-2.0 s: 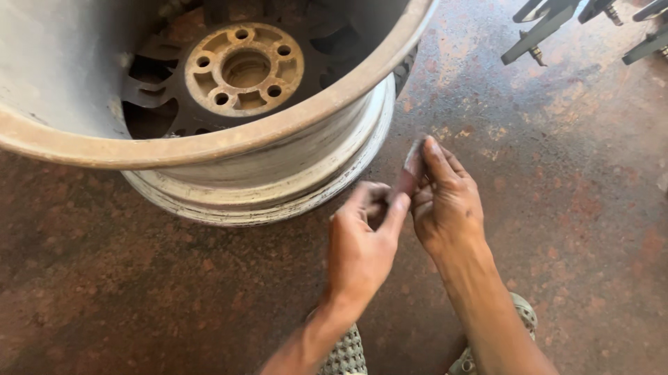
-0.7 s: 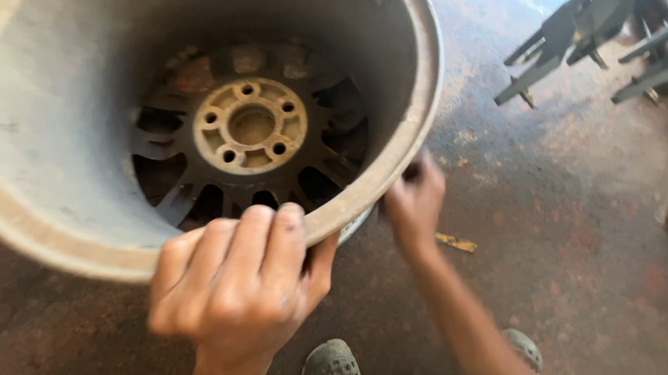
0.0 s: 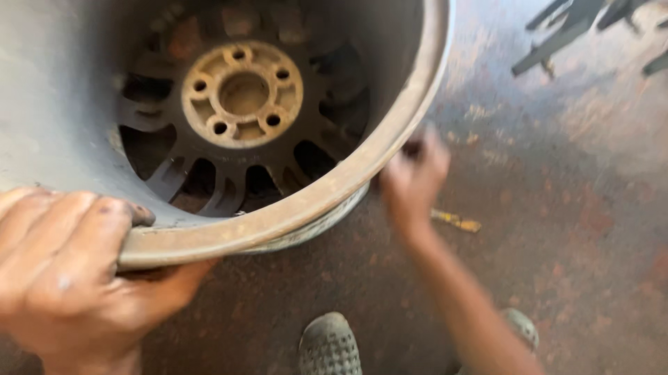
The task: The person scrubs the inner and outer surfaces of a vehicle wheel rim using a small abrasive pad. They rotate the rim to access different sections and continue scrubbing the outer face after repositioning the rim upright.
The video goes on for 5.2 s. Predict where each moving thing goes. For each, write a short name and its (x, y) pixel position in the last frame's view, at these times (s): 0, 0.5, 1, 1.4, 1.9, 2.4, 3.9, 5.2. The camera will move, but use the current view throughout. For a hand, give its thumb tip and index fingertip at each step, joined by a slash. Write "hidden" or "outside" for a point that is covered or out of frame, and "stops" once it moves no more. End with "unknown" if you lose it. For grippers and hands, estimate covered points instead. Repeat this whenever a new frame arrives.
silver alloy wheel rim: (219, 94) (216, 102) (211, 100) (230, 112) (211, 107) (205, 107) (200, 85) (204, 80)
small dark abrasive pad: (407, 154) (402, 150) (396, 144) (394, 143) (392, 142) (383, 158) (341, 177) (388, 82)
left hand: (222, 224)/(131, 236) (311, 192)/(219, 247) (315, 199)/(223, 189) (267, 261)/(161, 259) (315, 189)/(225, 247) (319, 194)/(221, 253) (283, 144)/(223, 188) (262, 177)/(161, 183)
right hand: (398, 144)/(396, 151) (379, 97)/(392, 87) (379, 123)/(392, 122) (428, 96)/(417, 92) (373, 131)/(377, 144) (365, 151)/(381, 145) (344, 147)/(357, 153) (374, 71)/(385, 79)

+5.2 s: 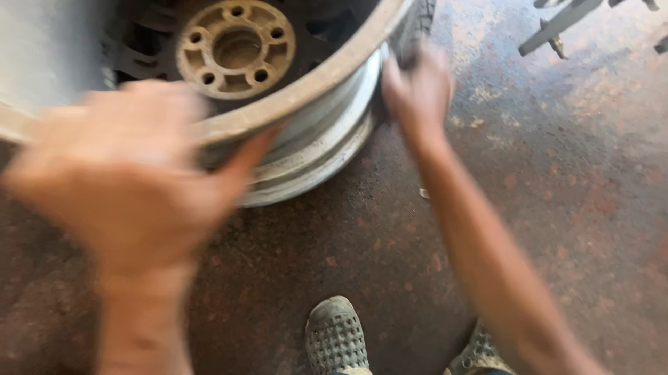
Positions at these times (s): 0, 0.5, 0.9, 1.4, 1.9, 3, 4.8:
silver alloy wheel rim: (219, 63) (209, 73) (218, 91) (217, 91) (220, 92) (186, 108) (190, 312)
small dark abrasive pad: (401, 65) (379, 148) (394, 110) (392, 121) (374, 174) (280, 283) (275, 174)
left hand: (265, 149)/(172, 151) (306, 153)/(216, 204) (318, 149)/(223, 209) (307, 158)/(219, 216) (311, 163)/(220, 206) (306, 171)/(191, 226) outside
right hand: (386, 53)/(397, 61) (372, 123)/(386, 137) (381, 85)/(394, 102) (374, 109)/(392, 110) (361, 152)/(374, 156) (268, 282)/(287, 291) (243, 135)/(250, 127)

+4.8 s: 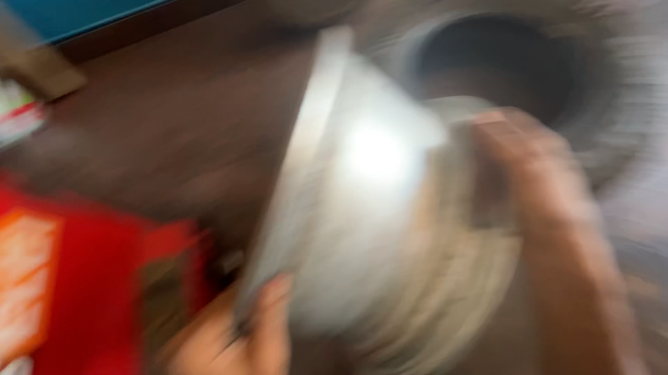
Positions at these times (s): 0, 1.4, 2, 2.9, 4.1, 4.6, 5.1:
silver alloy wheel rim: (391, 214) (311, 219) (333, 218) (328, 213) (317, 241) (313, 245) (305, 251)
small dark abrasive pad: (488, 182) (352, 127) (272, 270) (260, 170) (268, 202) hidden hidden
left hand: (318, 253)/(308, 273) (180, 203)/(233, 218) (206, 227)/(259, 198) (250, 252)/(285, 243) (241, 263)/(291, 269) (225, 255)/(245, 216) (225, 262)/(230, 220)
right hand: (504, 142)/(498, 141) (325, 61)/(332, 87) (244, 240)/(253, 223) (247, 168)/(258, 162) (264, 216)/(268, 190) unknown

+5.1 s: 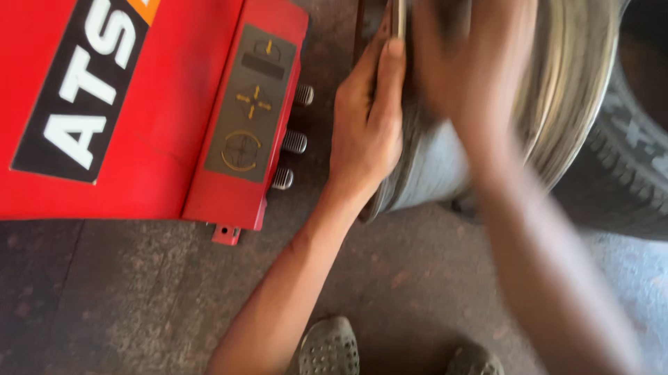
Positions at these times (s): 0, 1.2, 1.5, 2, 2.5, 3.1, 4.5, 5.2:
silver alloy wheel rim: (482, 83) (488, 76) (490, 78) (484, 67) (477, 69) (487, 78) (477, 63) (481, 83)
small dark abrasive pad: hidden (455, 45) outside (445, 76) outside (438, 108) hidden (445, 30)
left hand: (395, 45)/(398, 16) (400, 114)/(402, 76) (400, 119)/(403, 83) (398, 90)/(400, 54) (393, 162)/(393, 160) (388, 95)/(415, 114) (395, 136)/(405, 141) (395, 62)/(413, 106)

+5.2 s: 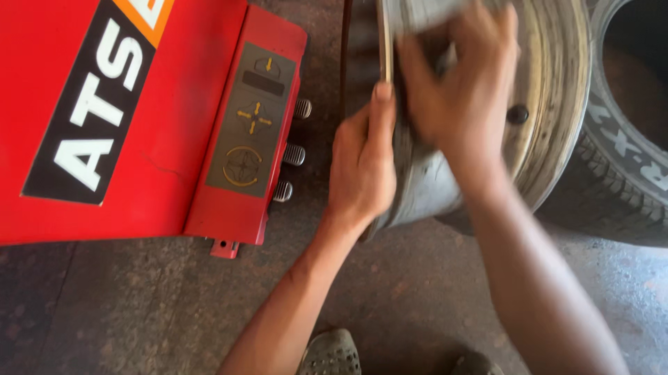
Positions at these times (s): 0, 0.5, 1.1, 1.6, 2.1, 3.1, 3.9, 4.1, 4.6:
silver alloy wheel rim: (464, 104) (464, 92) (465, 99) (466, 88) (465, 97) (460, 111) (469, 117) (469, 108) (479, 118)
small dark abrasive pad: (430, 54) (422, 141) (430, 14) (431, 107) (423, 127) (406, 168) (433, 31) (429, 85) (416, 16)
left hand: (384, 85)/(402, 124) (379, 61)/(412, 100) (386, 75)/(397, 120) (388, 84)/(405, 120) (396, 167)/(385, 148) (374, 97)/(402, 105) (386, 109)/(399, 140) (383, 113)/(402, 133) (390, 119)/(397, 151)
right hand: (411, 60)/(430, 72) (408, 106)/(418, 117) (422, 22)/(439, 37) (416, 72)/(442, 71) unknown

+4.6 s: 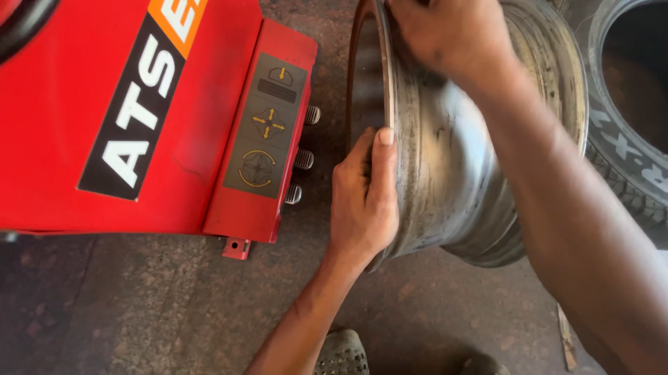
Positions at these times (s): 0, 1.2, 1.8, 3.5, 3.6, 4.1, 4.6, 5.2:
silver alloy wheel rim: (464, 130) (454, 119) (449, 97) (443, 106) (441, 105) (442, 96) (441, 115) (438, 120)
small dark abrasive pad: (405, 36) (421, 59) (426, 40) (405, 46) (414, 87) (408, 111) (403, 14) (386, 161)
left hand: (382, 131)/(389, 161) (369, 58)/(392, 81) (372, 146)/(380, 155) (373, 118)/(388, 155) (372, 116)/(387, 151) (371, 143)/(391, 161) (397, 200)/(404, 199) (354, 112)/(381, 163)
right hand: (400, 1)/(410, 26) (403, 62)/(408, 94) (402, 24)/(408, 42) (402, 80)/(407, 84) (402, 80)/(407, 84) (404, 71)/(411, 74) (389, 8)/(399, 9) (387, 144)/(386, 146)

